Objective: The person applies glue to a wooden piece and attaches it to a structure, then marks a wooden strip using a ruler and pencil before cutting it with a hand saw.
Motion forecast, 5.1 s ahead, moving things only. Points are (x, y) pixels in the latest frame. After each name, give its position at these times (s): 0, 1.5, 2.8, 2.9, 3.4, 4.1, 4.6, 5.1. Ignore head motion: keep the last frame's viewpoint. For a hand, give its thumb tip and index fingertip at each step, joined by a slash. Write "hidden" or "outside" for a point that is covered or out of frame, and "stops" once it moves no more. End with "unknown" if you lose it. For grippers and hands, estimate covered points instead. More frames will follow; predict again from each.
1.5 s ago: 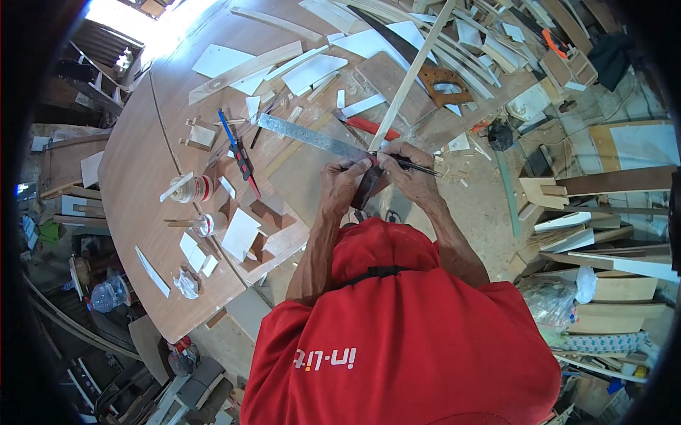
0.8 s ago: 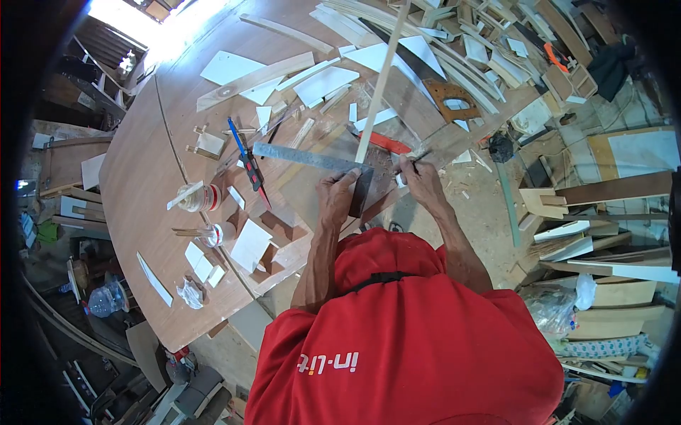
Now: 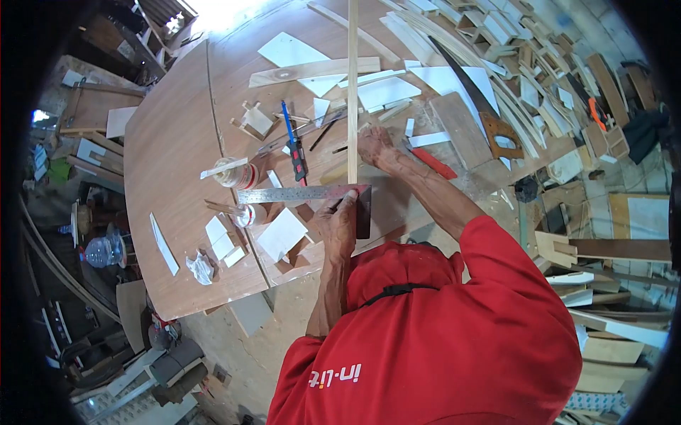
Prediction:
long thin wooden strip: (352, 90) (378, 108) (404, 118) (402, 122) (420, 128) (417, 124) (417, 124) (421, 119)
metal try square with dark handle: (316, 192) (461, 121) (331, 128) (322, 133) (314, 137) stops
left hand: (354, 193)/(357, 197) (387, 181)/(385, 174) (387, 191)/(373, 182) (382, 205)/(368, 195) (398, 198)/(383, 183) (393, 198)/(383, 186) stops
right hand: (364, 147)/(363, 145) (469, 152)/(465, 153) (342, 147)/(342, 147) (331, 154)/(331, 153) (324, 158)/(327, 164) (280, 142)/(278, 147) (263, 143)/(255, 142) (283, 117)/(282, 108)

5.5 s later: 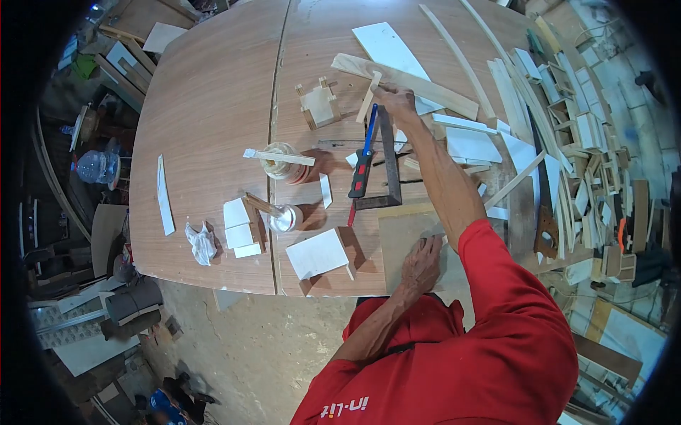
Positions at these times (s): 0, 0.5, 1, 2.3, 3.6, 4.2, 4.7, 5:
long thin wooden strip: (496, 199) (502, 196) (501, 203) (481, 227) (478, 224) (481, 224) (494, 210) (498, 202)
short wooden strip: (368, 98) (436, 155) (454, 201) (434, 256) (425, 258) (428, 257) (448, 242) (448, 240)
left hand: (436, 257)/(437, 240) (436, 254)/(439, 238) (440, 255)/(441, 242) (413, 272)/(407, 254) (406, 277)/(392, 263) (414, 278)/(408, 266) (441, 250)/(438, 242) (441, 251)/(439, 244)
right hand: (373, 86)/(372, 88) (434, 147)/(436, 141) (465, 213)/(467, 203) (465, 248)/(463, 239) (453, 243)/(444, 238) (452, 240)/(443, 238) (460, 237)/(455, 233) (459, 234)/(454, 232)

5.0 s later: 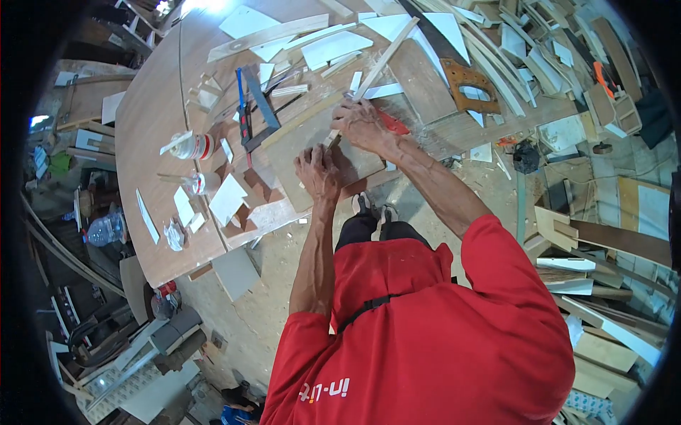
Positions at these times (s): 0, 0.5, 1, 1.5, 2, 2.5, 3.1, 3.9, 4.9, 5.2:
long thin wooden strip: (370, 78) (372, 77) (372, 77) (372, 77) (369, 79) (351, 99) (348, 106) (355, 92) (357, 89) (360, 87)
black pencil: (285, 105) (285, 105) (285, 105) (285, 105) (285, 105) (285, 105) (285, 105) (285, 105) (288, 103) (313, 77)
short wooden strip: (332, 138) (332, 137) (331, 137) (331, 138) (330, 139) (311, 163) (311, 170) (315, 163) stops
left hand: (329, 152)/(323, 146) (327, 152)/(321, 146) (327, 153)/(321, 145) (327, 152)/(321, 145) (328, 152)/(325, 146) (328, 158)/(316, 145) (318, 195)/(293, 193) (329, 151)/(323, 145) stops
right hand: (342, 128)/(339, 129) (342, 127)/(339, 129) (342, 128)/(339, 130) (341, 127)/(339, 129) (340, 133)/(332, 131) (332, 140)/(326, 140) (333, 142)/(327, 141) (331, 128)/(324, 126) (309, 95)/(305, 93) (325, 96)/(328, 89)

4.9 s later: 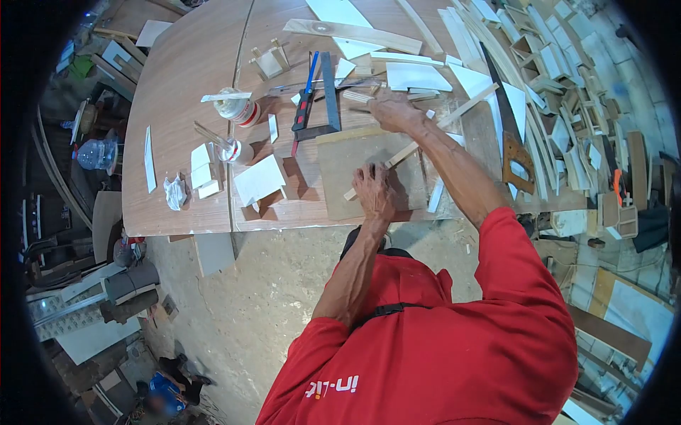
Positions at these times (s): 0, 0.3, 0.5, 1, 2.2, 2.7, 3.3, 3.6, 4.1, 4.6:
long thin wooden strip: (434, 130) (438, 129) (428, 136) (431, 136) (429, 136) (421, 140) (427, 136) (432, 132) (426, 136) (426, 135)
black pencil: (361, 110) (409, 103) (431, 156) (418, 165) (432, 165) (428, 186) (412, 153) (359, 129) (312, 150) (319, 177)
short wooden strip: (367, 182) (366, 181) (367, 181) (369, 182) (367, 181) (309, 166) (315, 172) stops
left hand: (385, 176)/(383, 164) (385, 176)/(383, 164) (385, 179)/(384, 166) (385, 179)/(383, 168) (381, 176)/(381, 164) (331, 159)/(324, 152) (369, 172)/(360, 157) (383, 178)/(378, 166) (386, 184)/(378, 167) (385, 184)/(377, 165)
right hand: (384, 113)/(380, 109) (412, 125)/(415, 120) (414, 155)/(417, 151) (404, 165)/(404, 162) (422, 167)/(425, 170) (420, 188)/(423, 191) (409, 169)/(417, 176) (376, 135)/(372, 130) (330, 150)/(323, 148) (320, 166)/(321, 166)

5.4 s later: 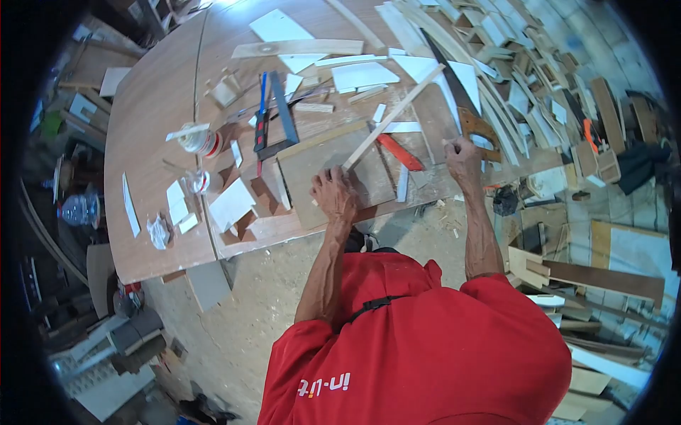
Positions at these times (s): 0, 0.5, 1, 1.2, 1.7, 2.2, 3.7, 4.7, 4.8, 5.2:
long thin wooden strip: (385, 123) (382, 106) (377, 110) (382, 105) (379, 105) (378, 107) (377, 121) (381, 116) stops
red utility knife: (399, 152) (394, 148) (413, 162) (427, 168) (425, 164) stops
small pale wooden block: hidden hidden hidden hidden hidden hidden (420, 194) (427, 158) (411, 142) (392, 124)
right hand: (447, 143)/(446, 145) (409, 155)/(413, 150) (421, 181)/(431, 168) (434, 184)/(444, 173) (430, 178)/(443, 171) (398, 193)/(415, 190) (417, 200)/(426, 191) (432, 164)/(436, 157) (419, 146)/(422, 140) (404, 127)/(405, 126)

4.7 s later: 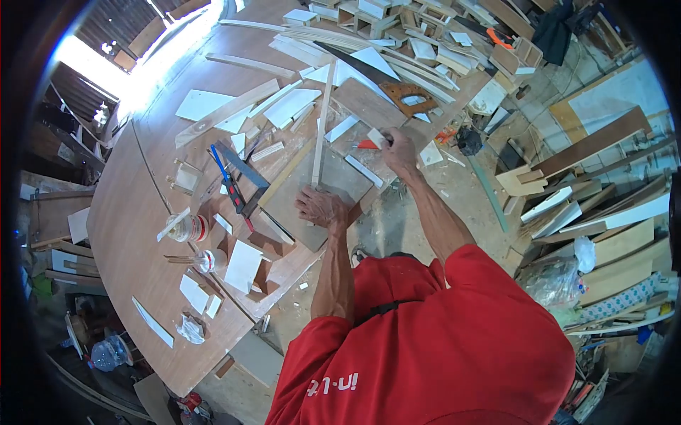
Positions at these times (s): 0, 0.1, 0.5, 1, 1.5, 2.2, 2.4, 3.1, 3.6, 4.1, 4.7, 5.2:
long thin wooden strip: (322, 127) (322, 123) (320, 126) (320, 127) (319, 134) (316, 137) (313, 138) (318, 132) (318, 123) (318, 119) stops
red utility knife: (373, 145) (373, 145) (373, 145) (375, 145) (348, 132) (265, 230) (265, 232) (262, 227) stops
small pale wooden block: (378, 138) (358, 134) (335, 129) stops
brown rectangular board: (368, 106) (368, 106) (368, 106) (368, 106) (368, 106) (368, 106) (368, 106) (368, 106) (368, 105) (358, 105) (420, 71) (422, 72)
right hand: (384, 139)/(384, 133) (365, 132)/(365, 127) (345, 125)/(345, 124) (378, 155)/(379, 143) (353, 139)/(356, 140) (255, 225)/(262, 220) (255, 227)/(264, 220) (374, 143)/(379, 144) (379, 121)/(385, 105) (364, 125)/(371, 96) (422, 87)/(435, 71) (430, 90)/(431, 77)

